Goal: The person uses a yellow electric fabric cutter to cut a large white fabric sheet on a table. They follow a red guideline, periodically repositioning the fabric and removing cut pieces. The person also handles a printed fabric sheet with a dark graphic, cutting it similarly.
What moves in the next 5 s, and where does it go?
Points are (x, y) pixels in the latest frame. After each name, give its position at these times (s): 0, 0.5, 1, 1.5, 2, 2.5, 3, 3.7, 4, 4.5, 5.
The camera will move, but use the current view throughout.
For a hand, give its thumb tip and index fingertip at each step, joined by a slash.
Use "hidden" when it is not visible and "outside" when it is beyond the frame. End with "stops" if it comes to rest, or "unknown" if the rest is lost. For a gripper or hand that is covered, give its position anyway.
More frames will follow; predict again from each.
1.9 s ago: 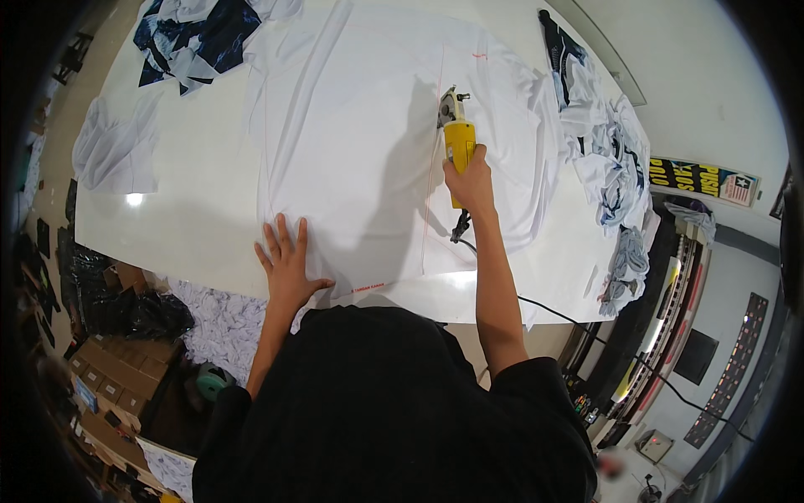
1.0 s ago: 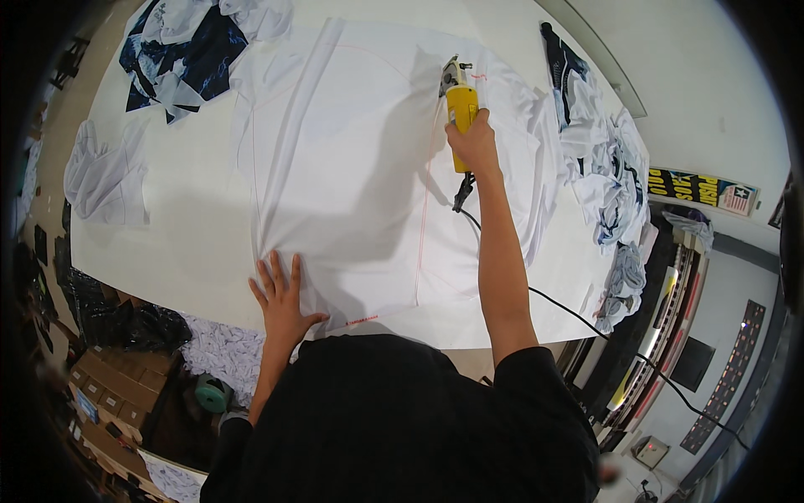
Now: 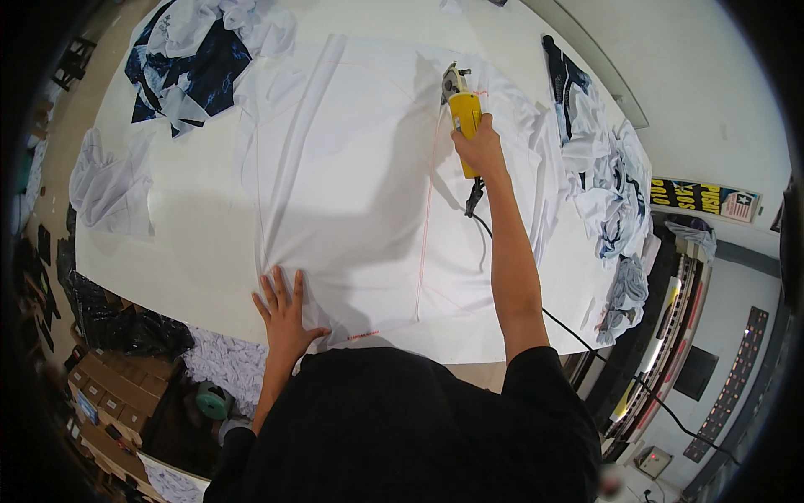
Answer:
yellow electric fabric cutter: (465, 111) (456, 59) (507, 122) (557, 269) (565, 293) (547, 285) (528, 292) (534, 326) (551, 339) (530, 345) (474, 330)
white fabric piece with red outline: (348, 186) (346, 184) (300, 196) (331, 182) (414, 156) (388, 78) (322, 170) (338, 165) (338, 165) (341, 184) (350, 199)
left hand: (327, 336)/(297, 273) (327, 334)/(298, 271) (231, 263)/(210, 231) (423, 212)/(435, 158) (426, 109)/(410, 75) (324, 151)/(278, 126) (354, 188)/(345, 166) (464, 217)/(470, 213) (448, 366)/(451, 365) (463, 205)/(469, 176) (299, 245)/(262, 212)
right hand: (455, 132)/(478, 126) (448, 75)/(472, 69) (498, 130)/(505, 128) (550, 273)/(557, 269) (557, 299)/(563, 295) (536, 292)/(546, 285) (517, 304)/(526, 295) (523, 333)/(531, 326) (543, 345)/(551, 337) (520, 352)/(528, 344) (460, 349)/(482, 338)

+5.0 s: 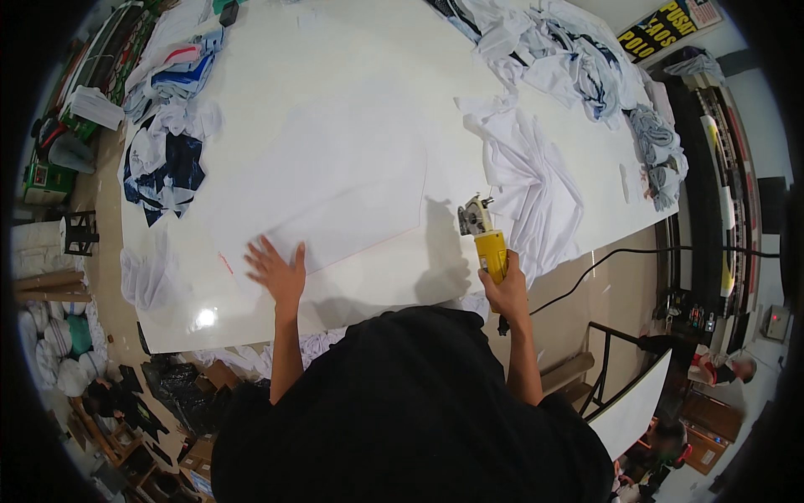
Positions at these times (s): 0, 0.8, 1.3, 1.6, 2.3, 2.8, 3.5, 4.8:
yellow electric fabric cutter: (489, 246) (449, 264) (448, 259) (447, 248) (452, 202) (451, 169) (430, 131) (371, 100)
white fabric piece with red outline: (333, 195) hidden hidden hidden (329, 202) (324, 205) (323, 211) (324, 214)
right hand: (483, 272)/(503, 252) (443, 290)/(463, 275) (440, 284)/(461, 272) (438, 273)/(459, 263) (445, 228)/(466, 217) (450, 194)/(466, 178) (442, 152)/(449, 130) (394, 109)/(387, 92)

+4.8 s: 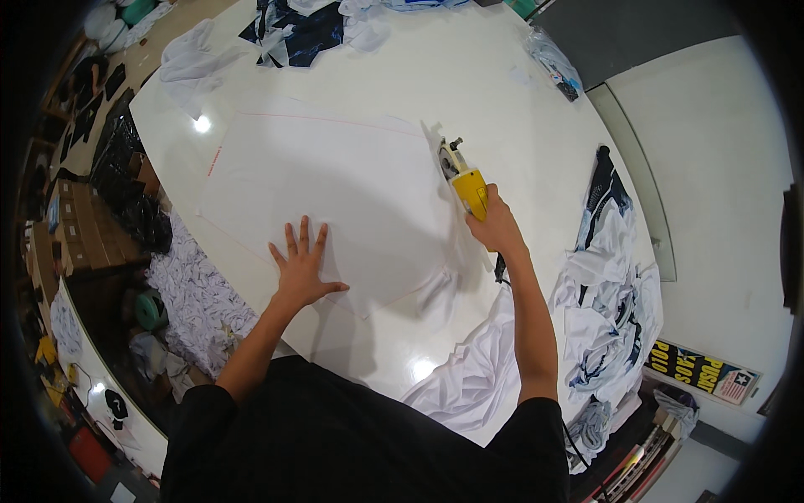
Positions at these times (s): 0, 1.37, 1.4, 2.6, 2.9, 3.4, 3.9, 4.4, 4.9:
yellow electric fabric cutter: (469, 187) (366, 419) (364, 419) (345, 374) (349, 372) (370, 351) (403, 318) (442, 278) (473, 244)
white fabric piece with red outline: (333, 207) (388, 192) (393, 192) (376, 219) stops
left hand: (344, 292)/(322, 225) (420, 167)/(422, 127) (417, 193)/(424, 151) (286, 308)/(339, 265) (288, 307)/(341, 266) (288, 308)/(341, 266) (290, 308)/(341, 266) (291, 313)/(340, 269) (288, 316)/(339, 275)
right hand: (471, 216)/(484, 198) (345, 420)/(368, 424) (344, 418)/(366, 422) (322, 383)/(348, 391) (326, 381)/(351, 388) (348, 362)/(371, 369) (381, 333)/(405, 337) (419, 292)/(445, 297) (451, 255)/(475, 263)

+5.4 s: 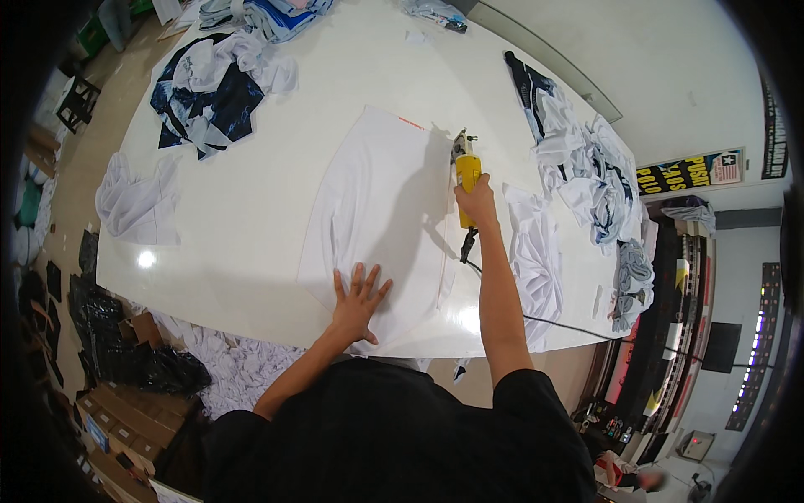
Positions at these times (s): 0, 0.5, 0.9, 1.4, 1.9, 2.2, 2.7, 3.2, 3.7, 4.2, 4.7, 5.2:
yellow electric fabric cutter: (467, 171) (465, 164) (483, 174) (507, 318) (538, 343) (557, 345) (561, 340) (559, 326) (558, 285) (537, 269) (499, 293) (492, 303)
white fabric piece with red outline: (379, 226) (384, 227) (384, 226) (373, 230) (227, 30) (231, 49) stops
white fabric piece with red outline: (534, 267) (534, 267) (534, 267) (534, 267) (534, 267) (534, 267) (524, 281) (428, 211) (388, 170) (397, 115) (367, 166) (344, 208)
narrow white fabric strip: (450, 258) (450, 258) (450, 258) (450, 258) (450, 258) (466, 259) (448, 321) stops
left hand: (373, 344)/(389, 282) (375, 343)/(390, 282) (372, 339)/(385, 289) (353, 298)/(356, 277) (270, 112)/(247, 93) (423, 275)/(427, 257) (505, 260)/(510, 237) (339, 225)/(313, 203) (400, 132)/(385, 105) (394, 178)/(363, 140) (350, 269)/(319, 211) (312, 318)/(280, 254)
right hand: (458, 187)/(477, 184) (452, 177)/(474, 175) (475, 185)/(491, 188) (499, 328)/(506, 325) (531, 347)/(534, 345) (549, 350)/(551, 348) (553, 346)/(556, 346) (552, 330)/(552, 332) (553, 293)/(554, 292) (532, 279)/(537, 274) (498, 311)/(507, 298) (488, 321)/(499, 310)

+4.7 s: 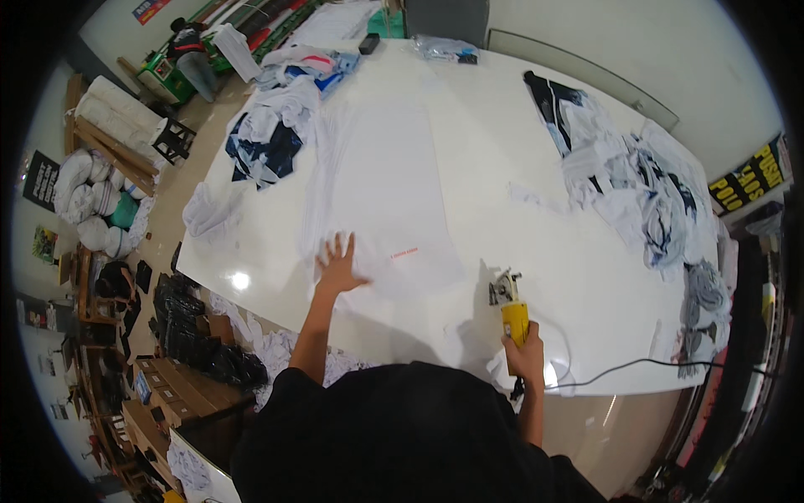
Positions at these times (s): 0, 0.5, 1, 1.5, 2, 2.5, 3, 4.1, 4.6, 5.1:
yellow electric fabric cutter: (513, 318) (503, 328) (489, 328) (484, 335) (478, 308) (474, 293) (469, 263) (447, 201) (533, 250) (589, 313)
white fabric piece with red outline: (379, 195) (363, 231) (356, 245) (356, 259) (348, 265) (349, 263) (347, 258) (347, 254) (356, 234) (488, 233)
left hand: (372, 286)/(349, 236) (337, 326)/(317, 269) (365, 334)/(341, 282) (388, 325)/(352, 278) (388, 329)/(352, 279) (388, 329)/(353, 279) (390, 329)/(355, 279) (386, 332)/(352, 283) (411, 213)/(384, 183) (497, 200)/(495, 173)
right hand: (507, 336)/(525, 324) (495, 347)/(514, 338) (481, 349)/(500, 338) (482, 359)/(501, 340) (477, 330)/(493, 312) (471, 316)/(489, 301) (467, 285)/(485, 270) (450, 221)/(464, 206) (522, 256)/(537, 252) (577, 316)/(591, 315)

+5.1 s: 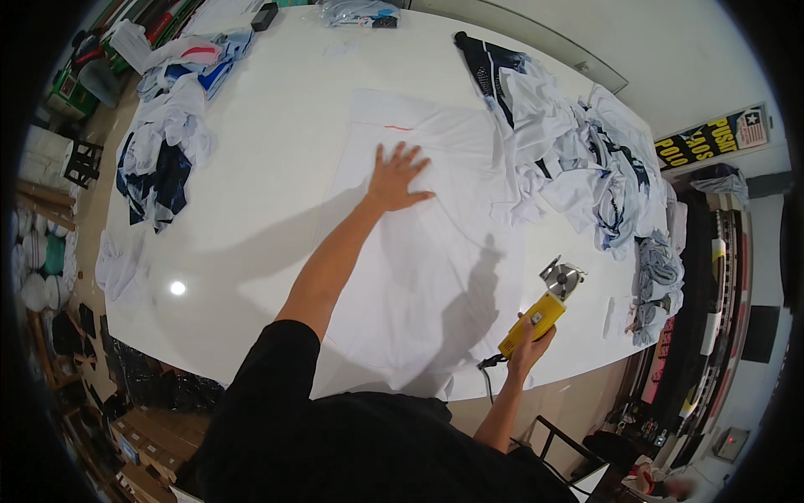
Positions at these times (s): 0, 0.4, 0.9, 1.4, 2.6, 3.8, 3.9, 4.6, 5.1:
yellow electric fabric cutter: (541, 314) (504, 303) (432, 332) (420, 324) (433, 288) (418, 216) (415, 211) (414, 153) (485, 278)
white fabric piece with red outline: (421, 239) (331, 201) (312, 220) (311, 220) (310, 216) (299, 220) (298, 219) (290, 236) (283, 261)
left hand: (427, 194)/(423, 160) (311, 187)/(275, 169) (360, 318)/(323, 269) (354, 328)/(334, 270) (355, 333)/(335, 275) (351, 338)/(329, 279) (351, 339)/(329, 279) (301, 370)/(277, 311) (346, 318)/(296, 282)
right hand: (529, 320)/(543, 314) (490, 315)/(506, 307) (426, 358)/(446, 344) (405, 345)/(427, 340) (424, 312)/(446, 302) (421, 243)/(436, 223) (418, 239)/(434, 218) (405, 170)/(429, 160) (473, 295)/(492, 280)

